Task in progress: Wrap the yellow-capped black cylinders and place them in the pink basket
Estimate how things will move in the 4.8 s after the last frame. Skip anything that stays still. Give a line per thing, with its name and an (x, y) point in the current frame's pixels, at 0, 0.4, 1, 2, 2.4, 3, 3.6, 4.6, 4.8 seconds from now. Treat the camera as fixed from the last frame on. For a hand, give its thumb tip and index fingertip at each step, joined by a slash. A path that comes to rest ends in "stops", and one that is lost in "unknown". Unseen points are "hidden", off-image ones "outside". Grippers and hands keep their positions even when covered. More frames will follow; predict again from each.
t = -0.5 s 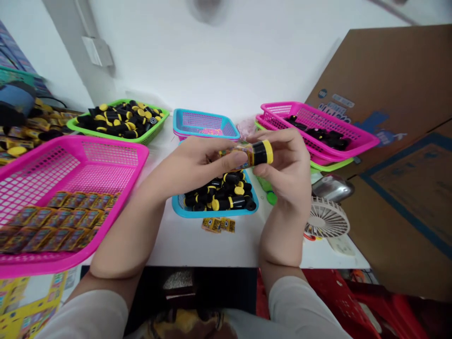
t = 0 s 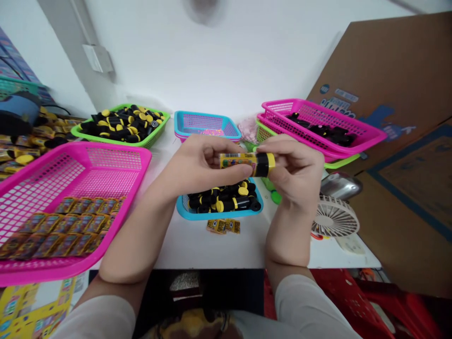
black cylinder with yellow cap: (256, 165) (252, 167) (238, 136) (230, 149) (209, 140) (230, 173) (233, 174) (49, 206) hidden
yellow printed wrapper sleeve: (237, 163) (236, 163) (231, 142) (227, 154) (208, 145) (227, 179) (226, 180) (45, 210) hidden
left hand: (252, 171)/(248, 167) (254, 167)/(238, 178) (238, 149)/(243, 145) (245, 163)/(236, 112) (227, 153)/(217, 114) (251, 186)/(251, 131) (238, 186)/(241, 160) (93, 186)/(68, 195) unknown
right hand: (270, 173)/(257, 152) (261, 179)/(265, 155) (234, 161)/(234, 125) (224, 169)/(214, 143) (213, 162)/(205, 135) (221, 194)/(222, 174) (226, 188)/(219, 172) (222, 194)/(220, 188) (223, 210)/(215, 203)

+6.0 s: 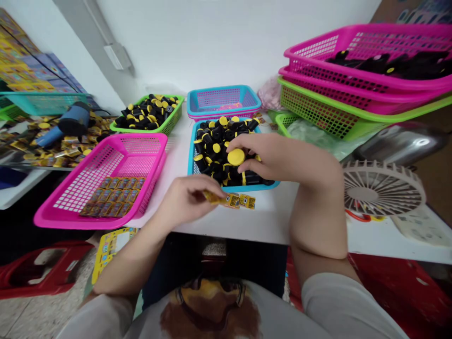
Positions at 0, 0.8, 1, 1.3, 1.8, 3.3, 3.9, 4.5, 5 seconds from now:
black cylinder with yellow cap: (239, 157) (261, 74) (258, 79) (259, 85) (259, 93) (222, 100) (211, 122) (202, 129) (207, 136)
yellow printed wrapper sleeve: (214, 198) (234, 123) (238, 118) (234, 115) (231, 115) (215, 106) (208, 127) (198, 134) (201, 142)
left hand: (221, 199)/(224, 199) (236, 117)/(243, 124) (233, 114)/(243, 109) (230, 109)/(229, 129) (229, 110)/(233, 121) (239, 106)/(209, 70) (234, 141)/(242, 101) (240, 142)/(214, 80) (236, 159)/(235, 73)
right hand: (240, 165)/(226, 155) (290, 79)/(270, 83) (297, 67)/(257, 76) unknown

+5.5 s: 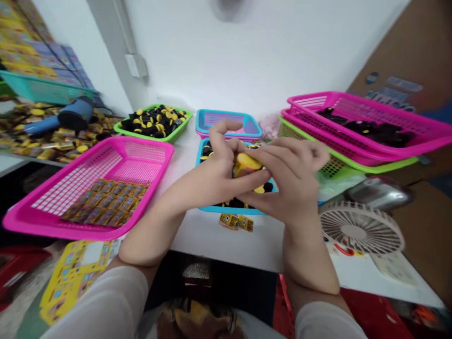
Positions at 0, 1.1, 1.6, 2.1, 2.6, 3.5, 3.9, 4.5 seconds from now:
black cylinder with yellow cap: (245, 166) hidden (149, 180) stops
yellow printed wrapper sleeve: (239, 169) hidden (148, 180) stops
black cylinder with yellow cap: hidden (252, 177) (247, 173) (246, 172) (295, 141) (291, 151) (288, 149) (273, 142)
yellow printed wrapper sleeve: hidden hidden (231, 221) (231, 224) (259, 118) (260, 161) (257, 160) (246, 145)
left hand: (258, 171)/(241, 131) (170, 161)/(172, 156) (223, 226)/(230, 224) (225, 229)/(234, 226) (275, 123)/(241, 143) (251, 161)/(245, 169) (255, 157)/(256, 160) (264, 151)/(266, 136)
right hand: (233, 177)/(235, 151) (245, 179)/(247, 174) (244, 177)/(242, 165) (240, 179)/(231, 153) (283, 144)/(296, 121) (316, 134)/(313, 156) (293, 149)/(300, 154) (283, 149)/(289, 146)

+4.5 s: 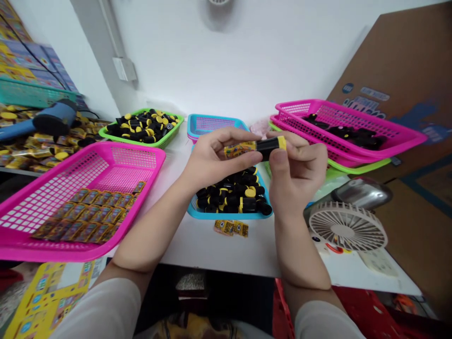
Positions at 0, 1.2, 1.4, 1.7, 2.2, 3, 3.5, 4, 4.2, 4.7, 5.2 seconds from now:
black cylinder with yellow cap: (266, 148) (254, 152) (250, 138) (250, 138) (232, 150) (239, 159) (238, 164) (212, 189) (152, 182) (124, 187) hidden
yellow printed wrapper sleeve: (239, 151) (244, 156) (244, 141) (245, 141) (229, 155) (236, 162) (233, 169) (205, 196) (145, 184) (122, 189) hidden
left hand: (257, 157)/(258, 142) (250, 165)/(256, 157) (251, 156)/(247, 137) (256, 158)/(238, 115) (245, 171)/(237, 123) (255, 178)/(250, 123) (259, 185)/(247, 116) (229, 202)/(220, 175) (171, 188)/(161, 187) (146, 171)/(142, 170) (185, 217)/(182, 215)
right hand: (276, 156)/(280, 153) (250, 161)/(259, 151) (256, 162)/(262, 136) (241, 166)/(250, 131) (233, 172)/(229, 148) (234, 185)/(225, 171) (241, 184)/(228, 186) (224, 199)/(213, 201) (211, 189)/(199, 186) (233, 181)/(229, 179) (242, 207)/(238, 198)

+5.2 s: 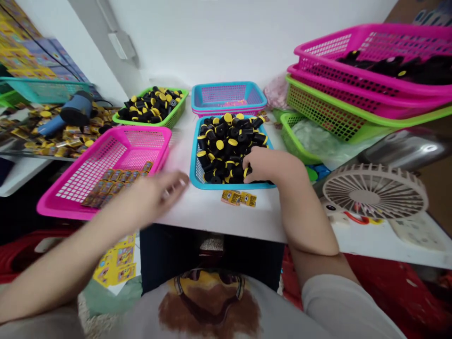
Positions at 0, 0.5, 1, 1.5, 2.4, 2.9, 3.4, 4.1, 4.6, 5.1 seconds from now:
black cylinder with yellow cap: (250, 172) (251, 177) (251, 154) (292, 78) (259, 93) (240, 120) (237, 125) (236, 117) (224, 124) (236, 136)
yellow printed wrapper sleeve: hidden (231, 196) (223, 194) (217, 81) (230, 113) (229, 121) (229, 128) (231, 121) (221, 128) (230, 143)
left hand: (187, 187)/(187, 186) (223, 206)/(238, 201) (220, 197)/(226, 192) (219, 80)/outside (224, 111)/(218, 22) unknown
right hand: (248, 178)/(245, 169) (248, 181)/(240, 181) (243, 164)/(240, 163) (284, 86)/(299, 62) (269, 86)/(281, 103) (246, 133)/(262, 130) (239, 135)/(239, 115) (231, 143)/(221, 104) (222, 144)/(214, 126) (239, 147)/(227, 141)

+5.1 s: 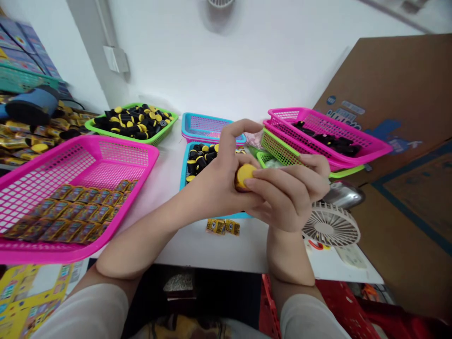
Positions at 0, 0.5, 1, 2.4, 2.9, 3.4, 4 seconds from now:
black cylinder with yellow cap: (246, 177) (111, 167) (106, 180) hidden hidden hidden (129, 179)
yellow printed wrapper sleeve: (240, 182) (104, 168) (104, 182) hidden hidden hidden (128, 180)
black cylinder with yellow cap: hidden hidden (242, 192) (257, 163) (268, 155) (282, 144) (303, 151)
yellow printed wrapper sleeve: hidden hidden hidden hidden hidden (247, 144) (260, 162)
left hand: (259, 189)/(263, 138) (126, 181)/(118, 170) (137, 178)/(117, 177) unknown
right hand: (246, 186)/(236, 179) (228, 192)/(218, 177) (240, 197)/(234, 182) (260, 169)/(247, 156) unknown

